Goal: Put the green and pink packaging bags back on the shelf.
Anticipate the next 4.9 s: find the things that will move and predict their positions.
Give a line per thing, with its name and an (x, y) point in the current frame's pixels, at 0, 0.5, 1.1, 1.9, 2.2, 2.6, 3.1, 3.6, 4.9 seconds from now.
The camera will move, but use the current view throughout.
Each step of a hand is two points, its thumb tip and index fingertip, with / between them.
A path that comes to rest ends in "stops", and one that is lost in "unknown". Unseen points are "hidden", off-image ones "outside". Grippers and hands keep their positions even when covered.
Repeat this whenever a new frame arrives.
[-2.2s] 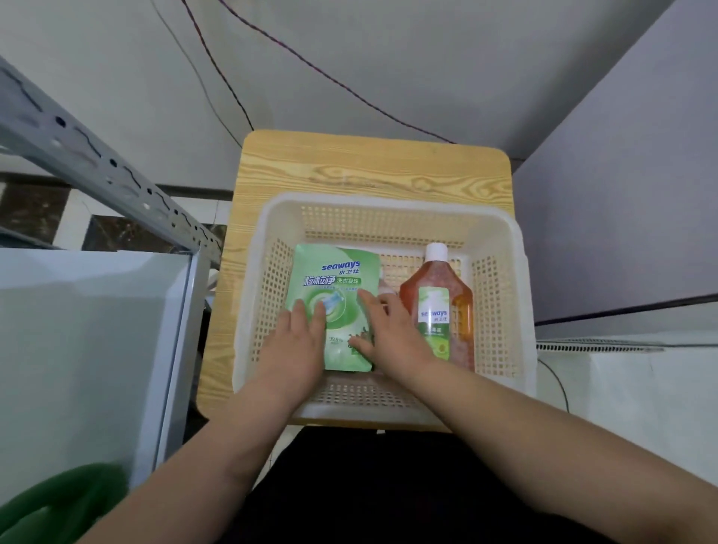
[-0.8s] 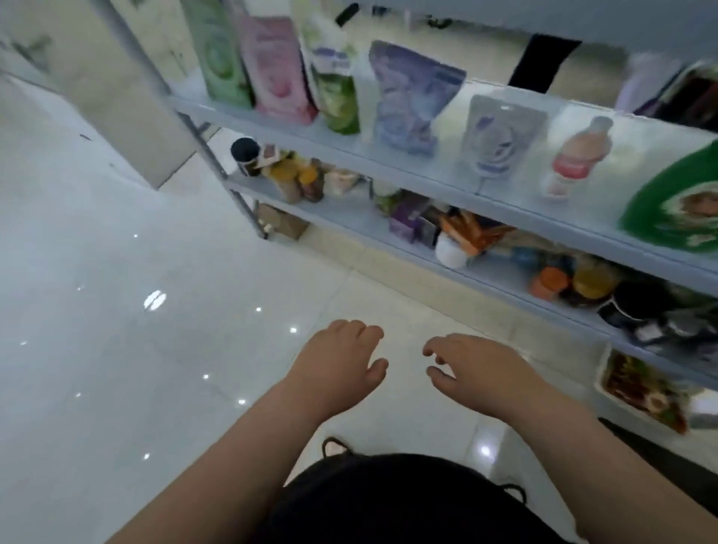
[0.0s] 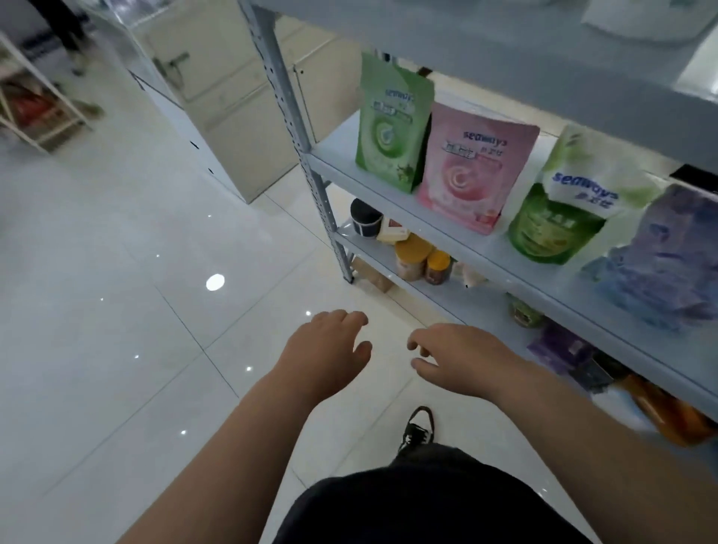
green Seaways laundry pod pouch: (393, 123) (393, 123) (393, 123) (335, 140) (307, 142) (306, 152) (327, 223) (318, 265) (281, 139)
left hand: (369, 336)/(366, 312) (327, 226)/(333, 214) (321, 180)/(339, 157) (303, 147)/(317, 151) (293, 150)/(301, 172) (302, 208)/(305, 221) (298, 264)/(316, 250) (290, 250)/(299, 267) (264, 170)/(272, 178)
right hand: (411, 354)/(405, 339) (375, 219)/(379, 216) (379, 166)/(417, 156) (336, 182)/(335, 172) (310, 170)/(308, 174) (285, 179)/(319, 187) (323, 269)/(355, 257) (337, 280)/(343, 278) (260, 148)/(293, 160)

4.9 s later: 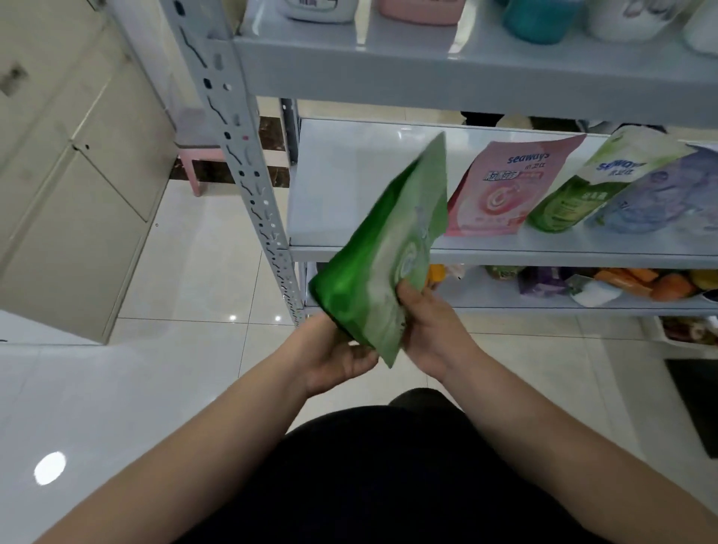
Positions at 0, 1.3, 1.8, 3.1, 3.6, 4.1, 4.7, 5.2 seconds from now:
green Seaways laundry pod pouch: (387, 258) (381, 192) (384, 182) (387, 186) (391, 185) (387, 195) (391, 175) (391, 175)
left hand: (363, 305)/(384, 308) (349, 258)/(348, 234) (353, 224)/(338, 206) (353, 234)/(351, 225) (364, 261)/(359, 228) (366, 263)/(363, 227) (360, 259)/(364, 229) (387, 272)/(386, 265)
right hand: (387, 285)/(378, 271) (409, 238)/(412, 215) (409, 209)/(422, 198) (412, 248)/(410, 234) (410, 265)/(413, 239) (407, 276)/(413, 246) (405, 260)/(405, 231) (433, 274)/(433, 275)

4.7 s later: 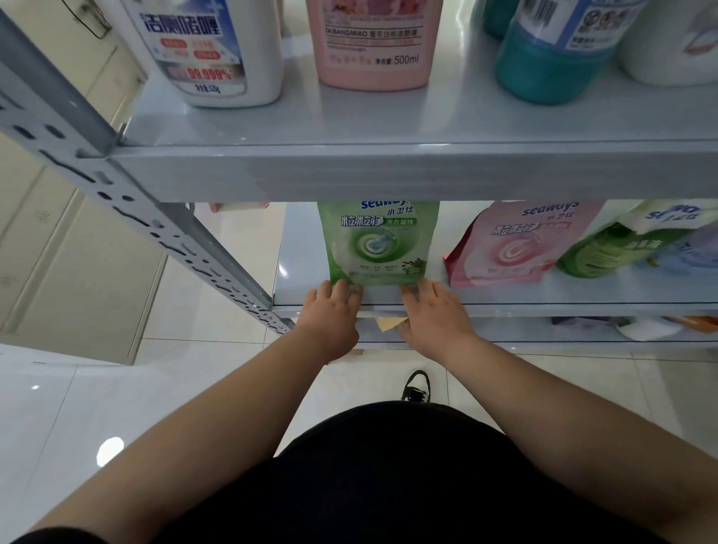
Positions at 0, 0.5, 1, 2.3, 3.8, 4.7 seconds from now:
pink Seaways laundry pod pouch: (519, 241) (519, 241) (519, 241) (509, 339) (633, 350) (552, 355)
left hand: (350, 322)/(355, 283) (378, 344)/(378, 330) (475, 276)/(447, 234) (442, 353)/(457, 372) (585, 379)/(549, 378) (547, 387)/(541, 374)
right hand: (402, 321)/(404, 284) (431, 348)/(432, 345) (507, 348)/(503, 339) (562, 353)/(541, 362) (635, 395)/(619, 366) (575, 370)/(564, 354)

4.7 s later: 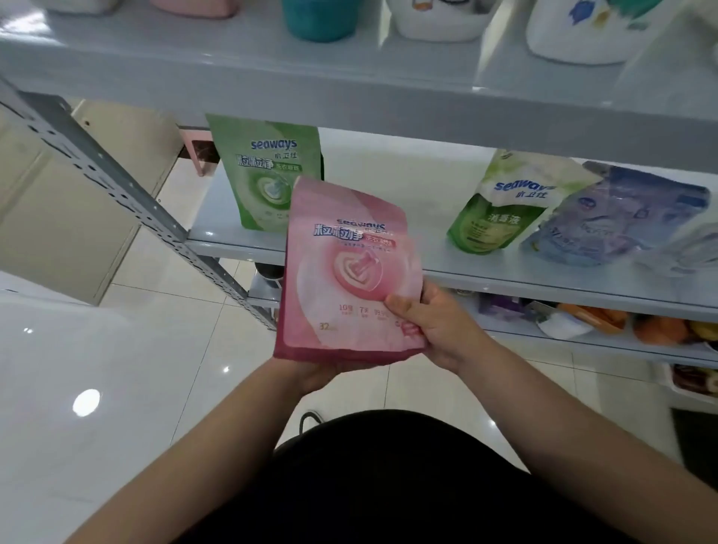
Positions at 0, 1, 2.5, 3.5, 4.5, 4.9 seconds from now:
pink Seaways laundry pod pouch: (350, 275) (348, 243) (383, 212) (378, 205) stops
green and white antiseptic liquid pouch: (510, 200) (510, 200) (510, 200) (510, 200) (529, 297) (462, 329)
left hand: (361, 312)/(375, 310) (320, 340)/(322, 292) (347, 282)/(345, 242) (489, 250)/(457, 209) (499, 306)/(476, 315) (456, 344)/(468, 379)
right hand: (378, 296)/(382, 288) (373, 315)/(376, 304) (403, 260)/(415, 244) (509, 317)/(503, 308) (533, 287)/(533, 276) (545, 318)/(500, 311)

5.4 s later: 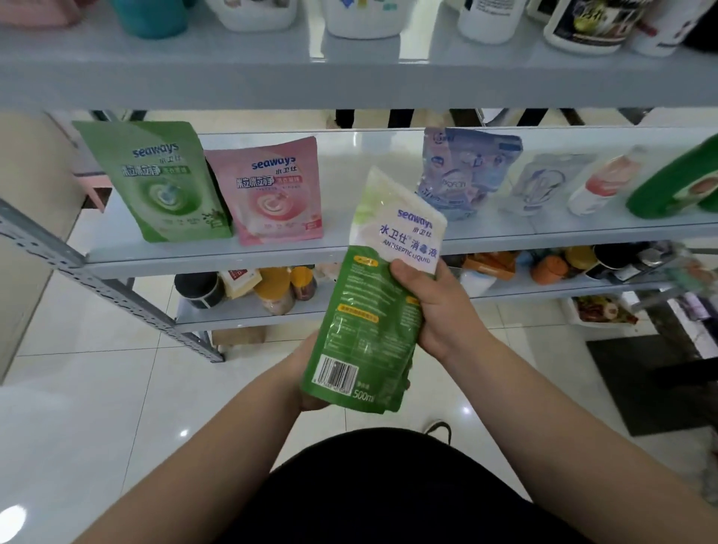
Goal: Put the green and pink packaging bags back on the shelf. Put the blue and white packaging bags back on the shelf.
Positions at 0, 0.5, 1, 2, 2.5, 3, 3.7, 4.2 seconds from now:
green and white antiseptic liquid pouch: (376, 294) (449, 245) (451, 242) (356, 255) (368, 229) (381, 176) (370, 176) (366, 175)
right hand: (387, 269)/(390, 251) (444, 234)/(457, 213) (472, 214)/(419, 225) (392, 218)/(383, 226) (381, 237)/(374, 237) (389, 182)/(386, 175) (380, 184)/(380, 181) (393, 296)/(391, 293)

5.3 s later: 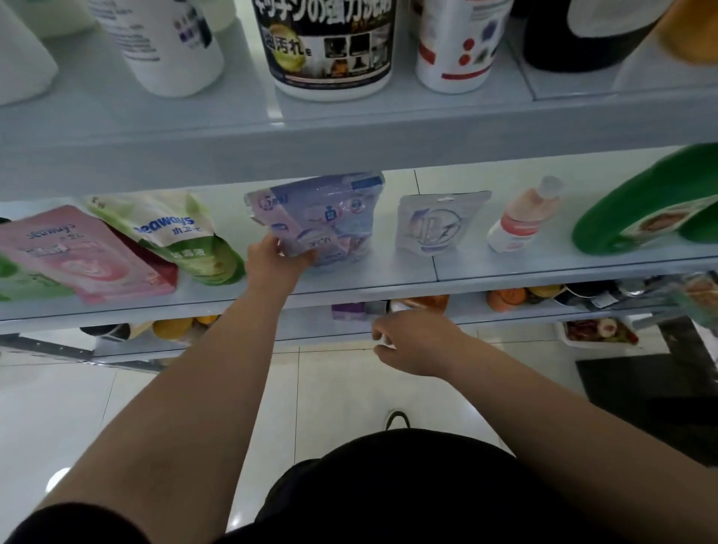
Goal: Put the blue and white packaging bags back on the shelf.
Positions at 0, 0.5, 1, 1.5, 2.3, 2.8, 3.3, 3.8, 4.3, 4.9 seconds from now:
blue and lilac Bofon pouch: (320, 221) (282, 286) (237, 356) (193, 447) (402, 461) (408, 428) (313, 354) (258, 333) (237, 341) (295, 253)
left hand: (321, 254)/(293, 247) (281, 309)/(273, 304) (214, 347)/(223, 361) (280, 518)/(299, 533) (347, 429)/(365, 436) (348, 442)/(358, 421) (305, 379)/(330, 384) (232, 342)/(287, 357) (219, 368)/(242, 333) (276, 308)/(261, 287)
right hand: (376, 343)/(375, 334) (337, 333)/(357, 293) (270, 365)/(286, 348) (252, 480)/(262, 427) (421, 425)/(405, 405) (422, 445)/(421, 389) (376, 400)/(353, 363) (298, 350)/(304, 311) (298, 310)/(300, 304) (335, 257)/(334, 245)

